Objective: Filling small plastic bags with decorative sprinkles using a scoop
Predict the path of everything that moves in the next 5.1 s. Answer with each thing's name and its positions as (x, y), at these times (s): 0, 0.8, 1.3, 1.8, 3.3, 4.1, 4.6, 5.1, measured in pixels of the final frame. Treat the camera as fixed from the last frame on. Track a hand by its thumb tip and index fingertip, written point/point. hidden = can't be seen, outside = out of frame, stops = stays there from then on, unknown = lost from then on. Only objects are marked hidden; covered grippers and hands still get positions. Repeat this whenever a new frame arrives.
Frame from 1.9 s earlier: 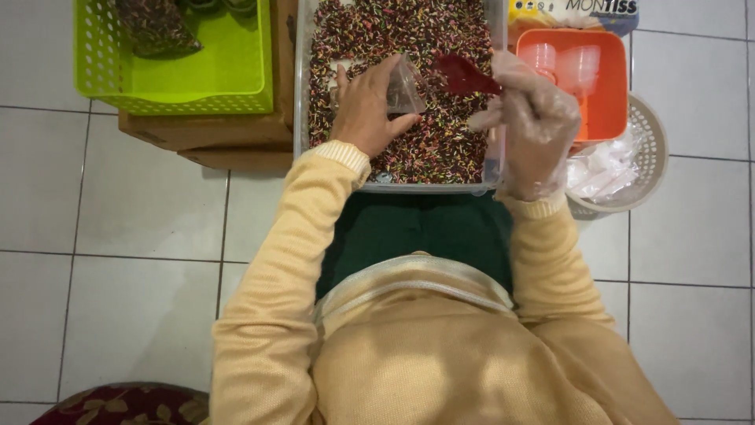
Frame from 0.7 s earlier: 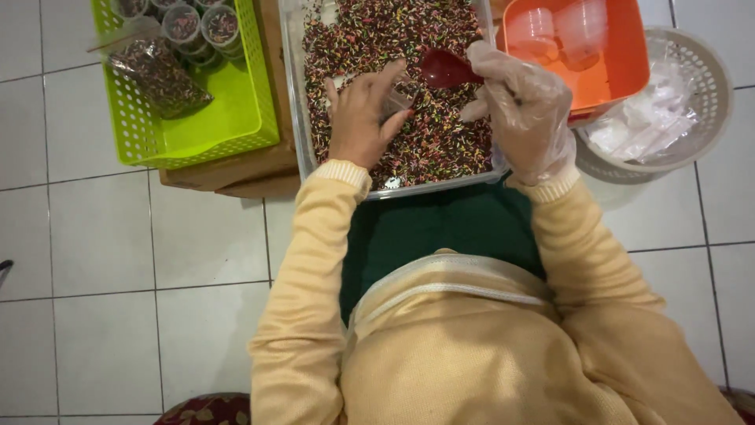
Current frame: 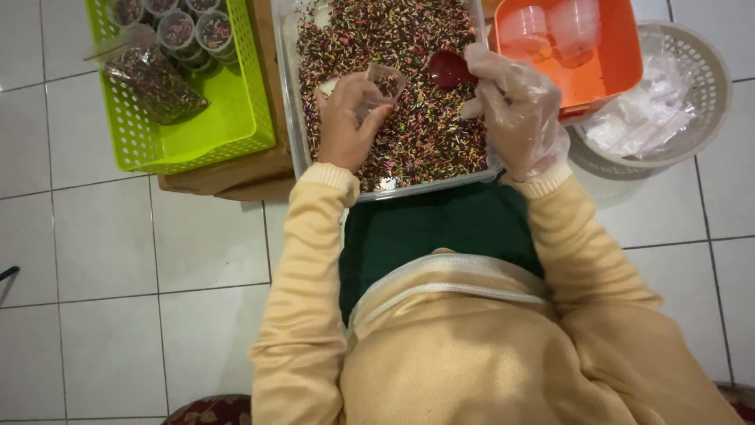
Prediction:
dark red plastic scoop: (448, 70) (425, 66) (405, 76) (413, 70) (417, 72) (415, 78) (391, 59) (423, 71)
small clear plastic bag: (380, 87) (382, 93) (383, 96) (374, 101) (374, 107) (372, 103) (377, 96) (356, 94)
left hand: (389, 108)/(381, 101) (398, 129)/(358, 70) (389, 131)/(354, 84) (364, 146)/(338, 95) (345, 148)/(338, 113) (353, 145)/(334, 99) (381, 146)/(361, 75) (365, 159)/(336, 80)
right hand: (482, 72)/(470, 72) (454, 72)/(444, 68) (448, 75)/(432, 71) (443, 65)/(433, 59) (458, 65)/(446, 67) (452, 70)/(440, 69) (433, 70)/(423, 62) (464, 70)/(456, 66)

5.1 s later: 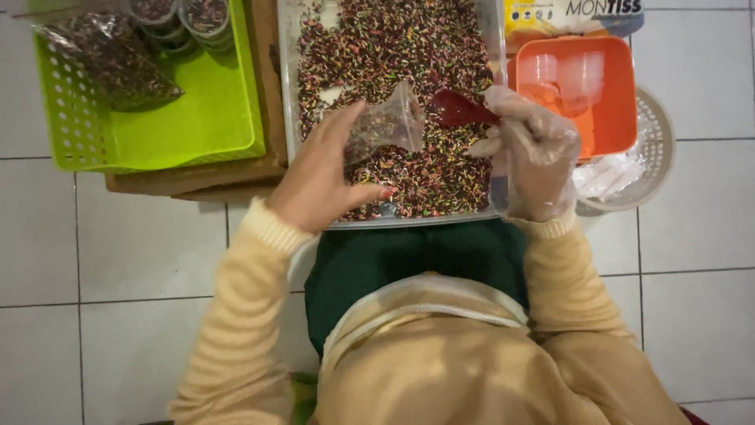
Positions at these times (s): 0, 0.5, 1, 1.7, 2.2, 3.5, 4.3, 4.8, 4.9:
dark red plastic scoop: (457, 109) (461, 100) (453, 98) (457, 94) (472, 96) (457, 111) (461, 105) (468, 87) (454, 98)
small clear plastic bag: (385, 124) (404, 120) stops
left hand: (387, 195)/(363, 104) (411, 152)/(401, 79) (414, 145)/(404, 80) (415, 140)/(405, 75) (418, 144)/(415, 103) (413, 140)/(399, 97) stops

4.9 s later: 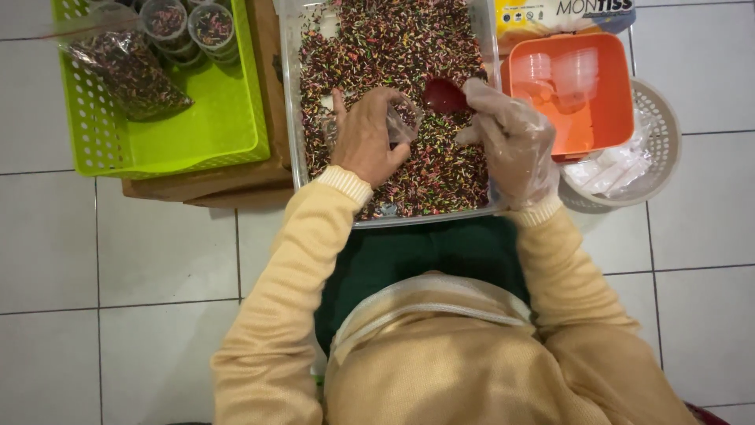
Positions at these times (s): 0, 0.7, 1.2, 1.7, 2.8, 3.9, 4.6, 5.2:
right hand: (480, 101)/(473, 98) (482, 101)/(472, 93) (482, 108)/(471, 100) (483, 110)/(471, 104) (486, 109)/(476, 108) (480, 109)/(471, 105) (481, 115)/(475, 107) (479, 117)/(475, 109)

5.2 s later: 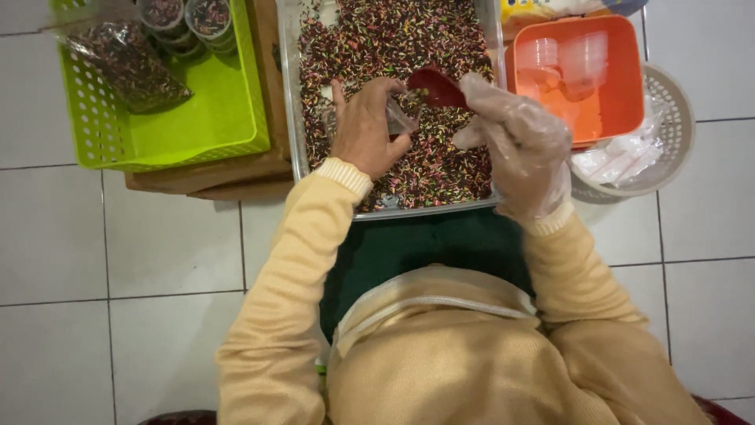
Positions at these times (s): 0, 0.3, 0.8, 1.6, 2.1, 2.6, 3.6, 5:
dark red plastic scoop: (435, 89) (455, 83) (445, 87) (454, 85) (453, 99) (439, 93) (450, 84) (456, 91)
right hand: (480, 105)/(476, 96) (487, 95)/(478, 91) (493, 99)/(482, 96) (490, 95)/(485, 88) (490, 107)/(478, 104) (483, 106)/(477, 93) (485, 98)/(480, 90) (499, 91)/(487, 90)

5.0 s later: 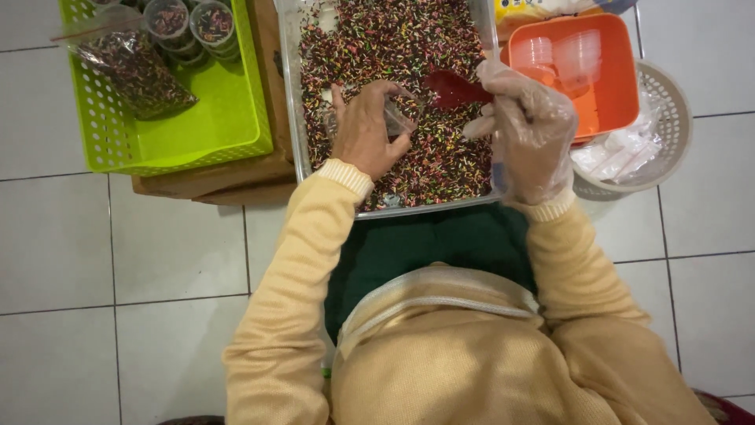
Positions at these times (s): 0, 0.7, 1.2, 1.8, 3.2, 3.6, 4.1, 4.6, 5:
dark red plastic scoop: (451, 90) (445, 103) (448, 85) (449, 95) (439, 86) (441, 86) (438, 94) (435, 93) (460, 95)
left hand: (409, 134)/(394, 94) (410, 135)/(396, 95) (409, 134)/(396, 95) (409, 134)/(397, 95) (408, 134)/(395, 95) (408, 135)/(395, 94) (408, 133)/(396, 94) (408, 131)/(397, 93) (399, 121)/(386, 84)
right hand: (492, 88)/(481, 87) (487, 90)/(475, 90) (483, 97)/(473, 85) (493, 88)/(480, 86) (471, 93)/(463, 85) (485, 85)/(477, 81) (473, 95)/(463, 93) (478, 106)/(466, 94) (492, 102)/(489, 79)

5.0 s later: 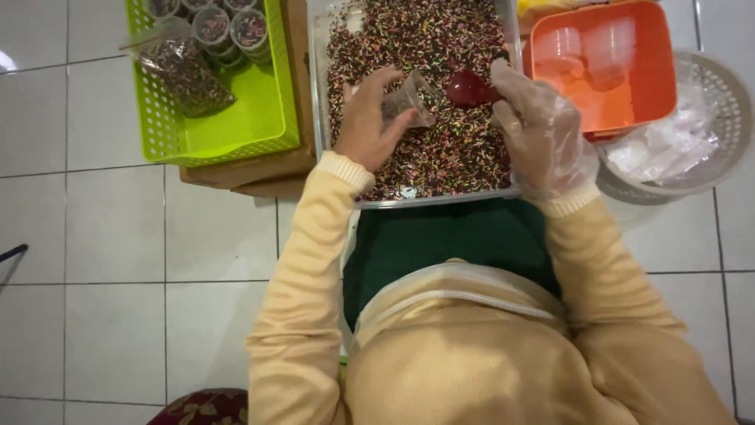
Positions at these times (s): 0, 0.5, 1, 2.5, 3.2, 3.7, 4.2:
dark red plastic scoop: (470, 89) (446, 77) (446, 77) (446, 77) (448, 72) (448, 73) (452, 55)
small clear plastic bag: (403, 103) (391, 114) (371, 120) (410, 119) (414, 116) (407, 113) (419, 103)
left hand: (413, 116)/(400, 80) (367, 135)/(362, 107) (391, 149)/(363, 108) (378, 101)/(362, 95) (407, 142)/(398, 87) (418, 127)/(400, 97) (424, 126)/(427, 80)
right hand: (497, 93)/(495, 71) (417, 134)/(428, 93) (369, 87)/(389, 97) (444, 87)/(452, 102) (473, 93)/(491, 96) (477, 101)/(474, 48) (483, 83)/(469, 45)

